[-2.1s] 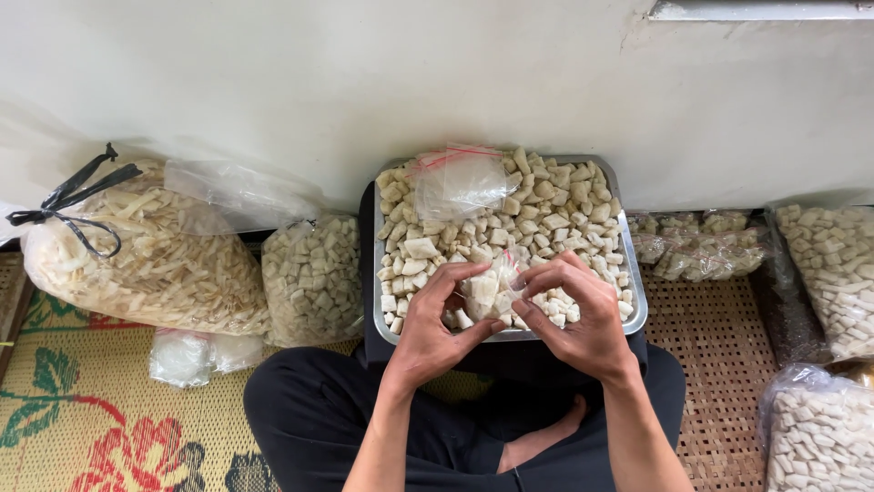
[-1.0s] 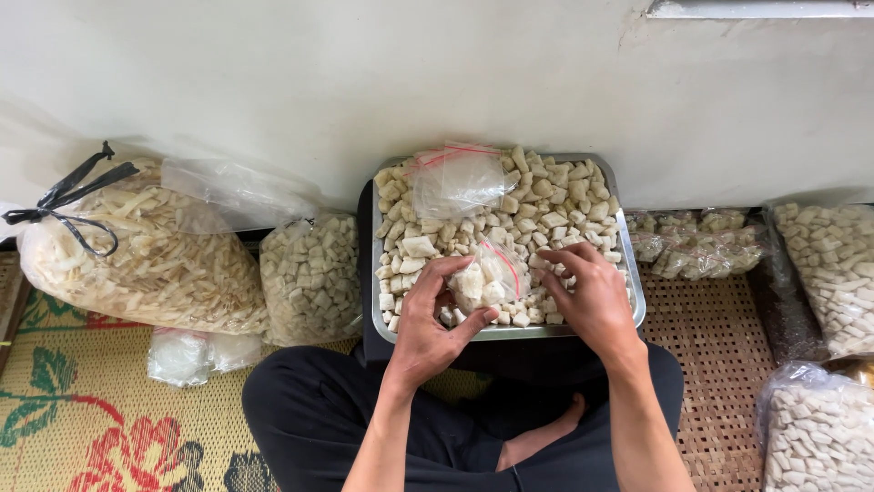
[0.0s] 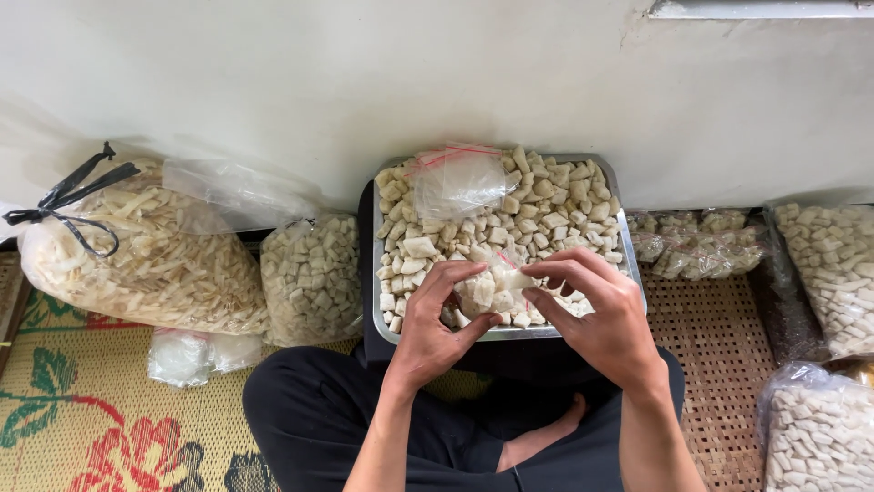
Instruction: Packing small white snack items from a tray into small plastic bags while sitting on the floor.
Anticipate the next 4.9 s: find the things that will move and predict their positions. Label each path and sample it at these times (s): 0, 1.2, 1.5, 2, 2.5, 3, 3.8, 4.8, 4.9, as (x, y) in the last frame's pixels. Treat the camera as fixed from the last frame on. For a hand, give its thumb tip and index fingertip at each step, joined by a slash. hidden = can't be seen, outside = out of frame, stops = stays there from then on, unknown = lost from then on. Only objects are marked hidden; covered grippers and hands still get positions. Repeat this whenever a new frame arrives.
left hand: (503, 317)/(488, 268) (502, 323)/(502, 270) (500, 325)/(502, 268) (508, 319)/(497, 259) (492, 307)/(474, 257) (499, 311)/(488, 257) (506, 319)/(500, 265) (503, 320)/(499, 255) (497, 307)/(487, 244)
right hand: (524, 285)/(524, 269) (512, 289)/(504, 257) (502, 301)/(508, 296) (505, 294)/(509, 277) (575, 250)/(572, 231) (543, 268)/(544, 257) (509, 284)/(514, 298) (505, 284)/(513, 263) (495, 326)/(511, 259)

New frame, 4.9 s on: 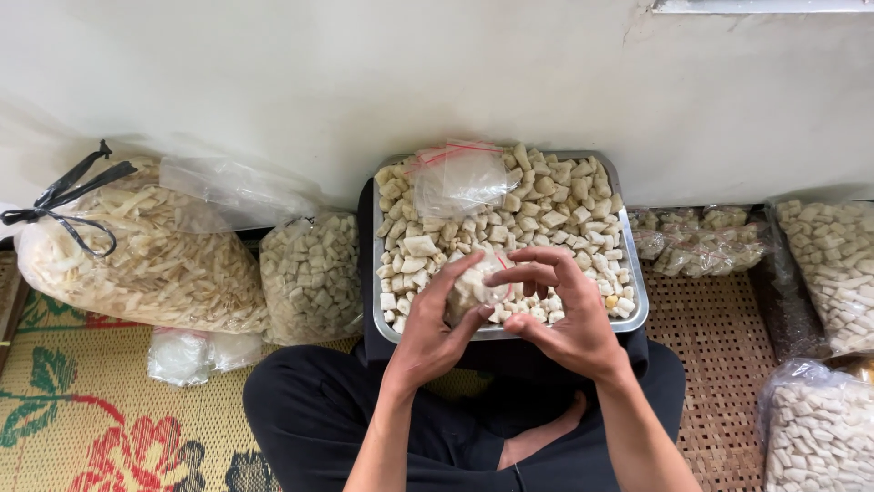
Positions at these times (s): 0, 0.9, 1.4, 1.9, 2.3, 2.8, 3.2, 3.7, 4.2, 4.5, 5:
left hand: (496, 304)/(486, 241) (501, 306)/(483, 239) (503, 313)/(490, 251) (504, 314)/(497, 257) (500, 313)/(494, 257) (508, 334)/(497, 256) (500, 324)/(492, 292) (502, 323)/(495, 278) (487, 311)/(477, 270) (487, 310)/(478, 273) (487, 315)/(483, 279)
right hand: (494, 324)/(510, 256) (542, 282)/(544, 272) (546, 267)/(551, 259) (504, 284)/(512, 290) (506, 292)/(509, 289) (504, 298)/(518, 307) (508, 298)/(513, 288) (510, 297)/(513, 292) (527, 297)/(529, 284) (528, 289)/(535, 275) (532, 275)/(539, 262)

